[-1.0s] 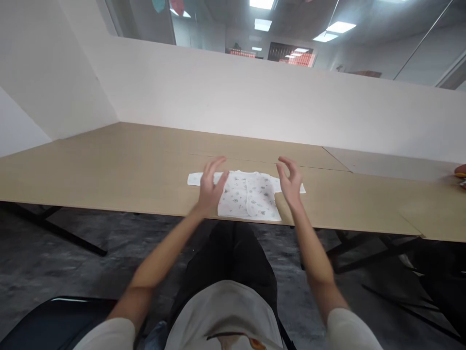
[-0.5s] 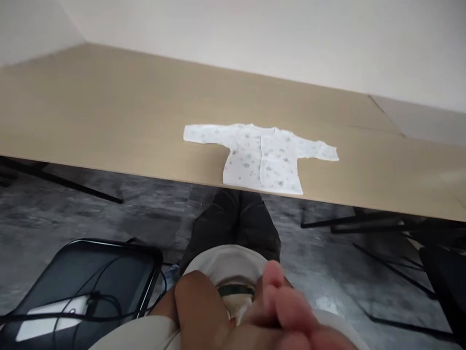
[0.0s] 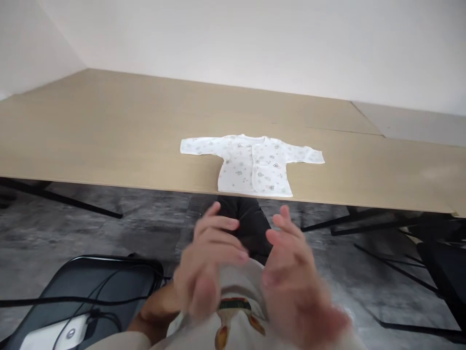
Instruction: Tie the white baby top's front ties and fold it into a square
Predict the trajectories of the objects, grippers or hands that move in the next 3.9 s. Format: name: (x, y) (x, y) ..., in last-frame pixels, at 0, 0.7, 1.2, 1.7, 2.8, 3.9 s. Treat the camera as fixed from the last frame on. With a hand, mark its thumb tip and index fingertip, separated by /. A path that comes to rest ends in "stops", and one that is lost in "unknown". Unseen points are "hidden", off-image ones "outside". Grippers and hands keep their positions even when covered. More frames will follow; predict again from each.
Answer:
left hand: (240, 280)/(251, 274) (252, 144)/(254, 145) (250, 147)/(254, 146) (251, 145)/(254, 143) (252, 156)/(252, 157) (252, 159)/(254, 161)

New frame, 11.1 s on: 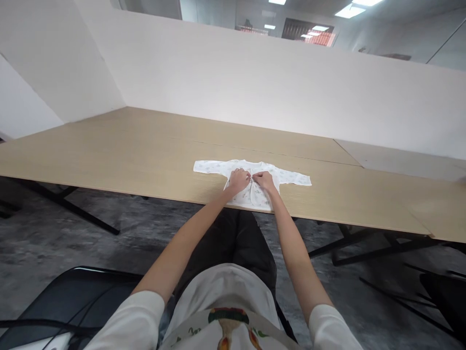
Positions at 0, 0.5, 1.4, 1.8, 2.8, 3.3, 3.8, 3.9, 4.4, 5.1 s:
white patterned baby top: (252, 185) (252, 184) (254, 185) (254, 185) (253, 184) (254, 185) (252, 153) (250, 170) (250, 183) (250, 183)
left hand: (248, 177)/(249, 178) (251, 187)/(255, 186) (253, 185)/(255, 185) (253, 186)/(255, 181) (246, 179)/(247, 175) (225, 170)/(225, 167) (216, 146)/(211, 146) (214, 163)/(208, 164) (202, 184)/(206, 183) (196, 176)/(193, 170)

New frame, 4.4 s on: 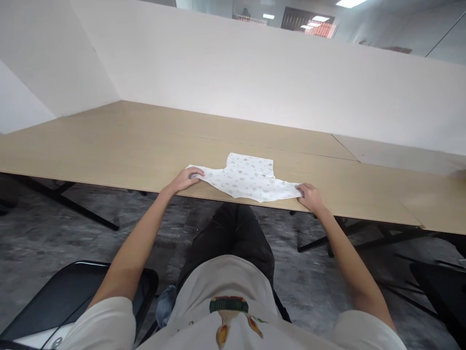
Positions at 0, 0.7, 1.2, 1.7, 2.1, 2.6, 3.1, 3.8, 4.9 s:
left hand: (201, 178)/(204, 177) (194, 171)/(191, 165) (192, 172)/(193, 165) (195, 169)/(193, 161) (242, 166)/(241, 157) (258, 192)/(263, 188) (224, 189)/(228, 191) (228, 156)/(230, 156) (231, 164)/(233, 166)
right hand: (300, 195)/(295, 190) (310, 187)/(311, 181) (255, 167)/(253, 159) (234, 182)/(234, 177) (203, 242)/(198, 243) (217, 233)/(213, 234) (278, 198)/(270, 195) (281, 167)/(279, 163) (276, 173)/(274, 170)

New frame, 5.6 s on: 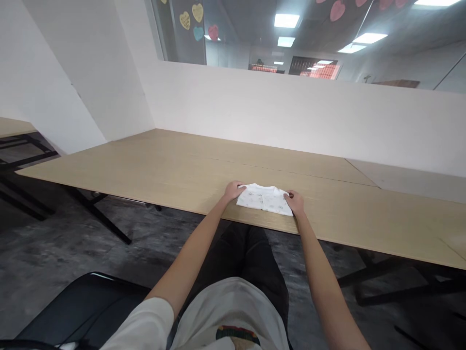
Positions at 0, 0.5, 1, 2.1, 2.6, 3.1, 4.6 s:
white patterned baby top: (264, 199) (263, 199) (264, 199) (274, 167) (260, 199) stops
left hand: (246, 188)/(246, 187) (245, 188)/(246, 187) (244, 188)/(245, 187) (254, 139)/(252, 143) (244, 172)/(236, 174) (220, 179)/(211, 181) (258, 186)/(259, 188)
right hand: (285, 195)/(285, 194) (285, 195)/(284, 194) (285, 195)/(284, 194) (320, 155)/(323, 158) (283, 177)/(290, 180) (310, 199)/(309, 196) (265, 186)/(261, 186)

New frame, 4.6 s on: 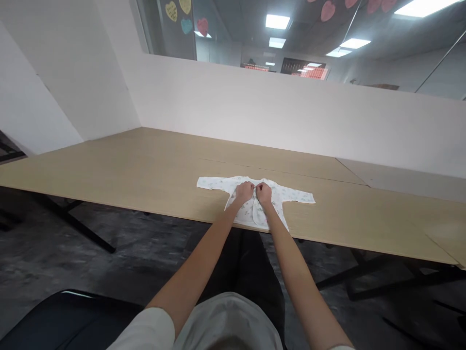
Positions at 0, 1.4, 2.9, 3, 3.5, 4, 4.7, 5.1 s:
left hand: (253, 187)/(253, 190) (255, 192)/(255, 194) (257, 203)/(256, 205) (256, 204)/(255, 205) (255, 202)/(255, 205) (255, 202)/(255, 204) (255, 201)/(255, 204) (252, 196)/(253, 204)

